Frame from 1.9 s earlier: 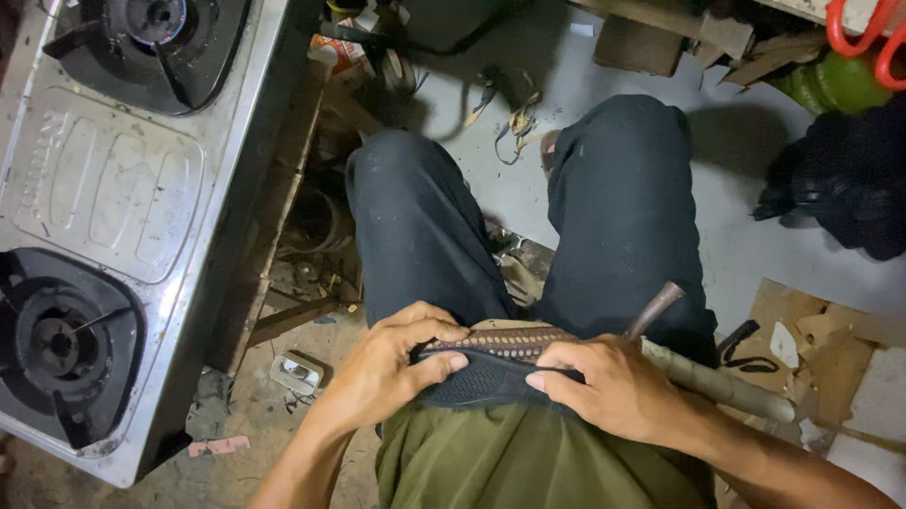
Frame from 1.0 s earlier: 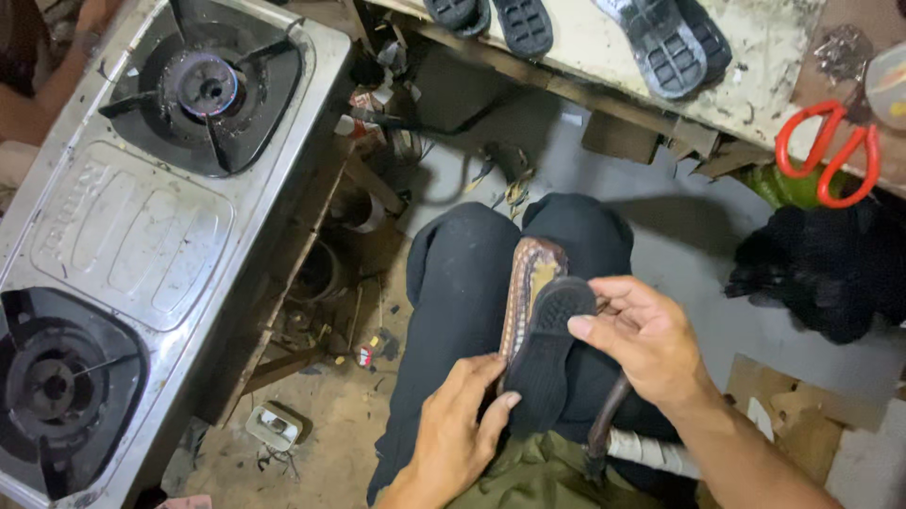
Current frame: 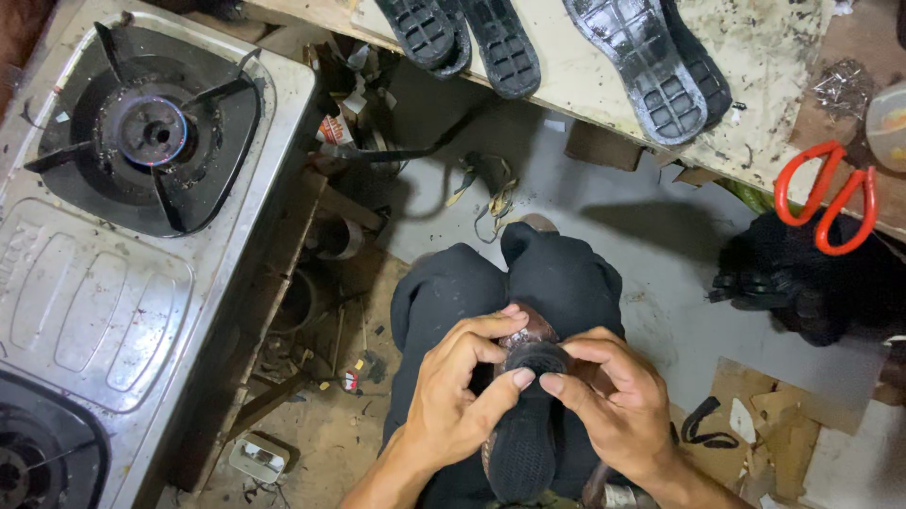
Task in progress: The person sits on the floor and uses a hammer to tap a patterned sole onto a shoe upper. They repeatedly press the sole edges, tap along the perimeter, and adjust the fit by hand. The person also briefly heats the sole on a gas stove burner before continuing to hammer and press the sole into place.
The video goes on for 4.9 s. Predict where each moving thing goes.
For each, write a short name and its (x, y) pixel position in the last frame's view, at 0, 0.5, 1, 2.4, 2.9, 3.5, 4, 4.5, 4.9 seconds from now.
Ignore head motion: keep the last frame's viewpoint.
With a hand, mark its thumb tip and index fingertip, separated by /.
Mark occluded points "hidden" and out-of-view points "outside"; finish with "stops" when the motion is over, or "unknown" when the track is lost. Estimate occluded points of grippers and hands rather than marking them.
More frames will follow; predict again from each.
brown woven shoe with black sole: (521, 403) (523, 405) (512, 443) (449, 472) (441, 482) (442, 481) (454, 488) (455, 484) (448, 506)
left hand: (526, 378)/(498, 362) (528, 364)/(526, 315) (512, 420)/(495, 395) (456, 499)/(458, 452) outside/(441, 485) outside/(436, 499) outside/(424, 489) outside/(425, 508) outside
right hand: (550, 382)/(559, 357) (551, 363)/(555, 338) (530, 422)/(538, 391) (471, 483)/(488, 459) (457, 506)/(477, 482) (459, 495)/(471, 486) outside/(492, 490) outside/(497, 502) outside/(498, 496)

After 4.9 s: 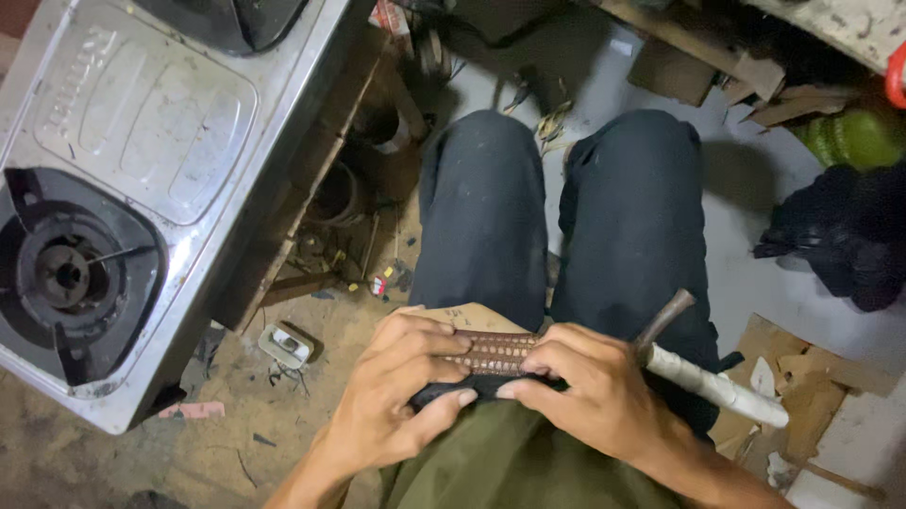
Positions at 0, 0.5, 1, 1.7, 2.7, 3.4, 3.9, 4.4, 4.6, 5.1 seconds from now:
brown woven shoe with black sole: (488, 359) (549, 254) (569, 263) (575, 276) (574, 283) (555, 280) (557, 290) (554, 291) (551, 300) (582, 290)
left hand: (466, 396)/(456, 370) (516, 262)/(506, 240) (551, 291)/(560, 243) (552, 306)/(588, 232) (563, 306)/(597, 243) (614, 303)/(629, 240) (607, 334)/(625, 265) (604, 328)/(623, 266) (603, 341)/(624, 283) (598, 314)/(612, 252)
right hand: (512, 384)/(537, 361) (593, 289)/(607, 237) (577, 287)/(602, 276) (613, 292)/(630, 243) (599, 281)/(617, 253) (626, 300)/(640, 287) (617, 320)/(637, 286) (639, 325)/(664, 307) (633, 333)/(657, 319) (660, 323)/(664, 268)

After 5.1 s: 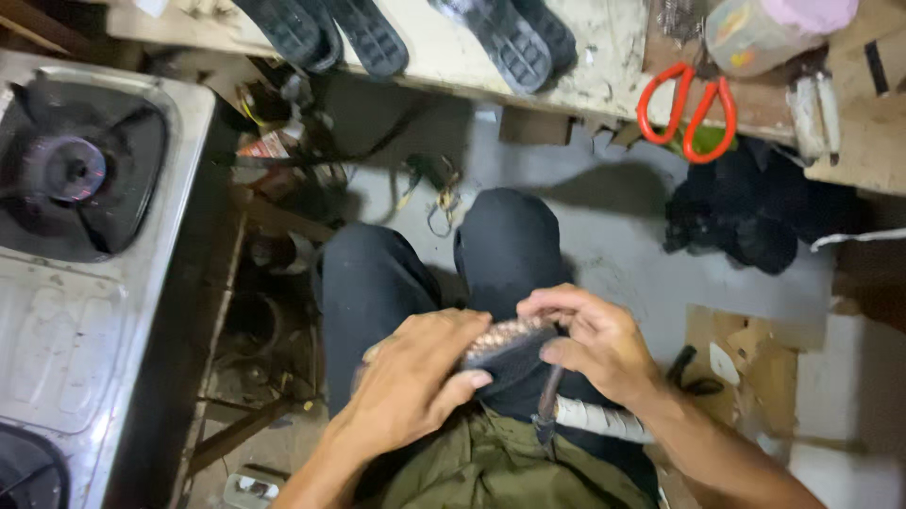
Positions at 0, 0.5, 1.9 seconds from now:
brown woven shoe with black sole: (464, 356) (475, 367) (483, 420)
hammer with white-wrapped handle: (592, 417) (592, 417) (602, 436)
left hand: (475, 378)/(474, 316) (439, 348)/(377, 237) (442, 300)/(460, 296)
right hand: (543, 363)/(537, 310) (500, 414)/(495, 331) (589, 385)/(575, 343)

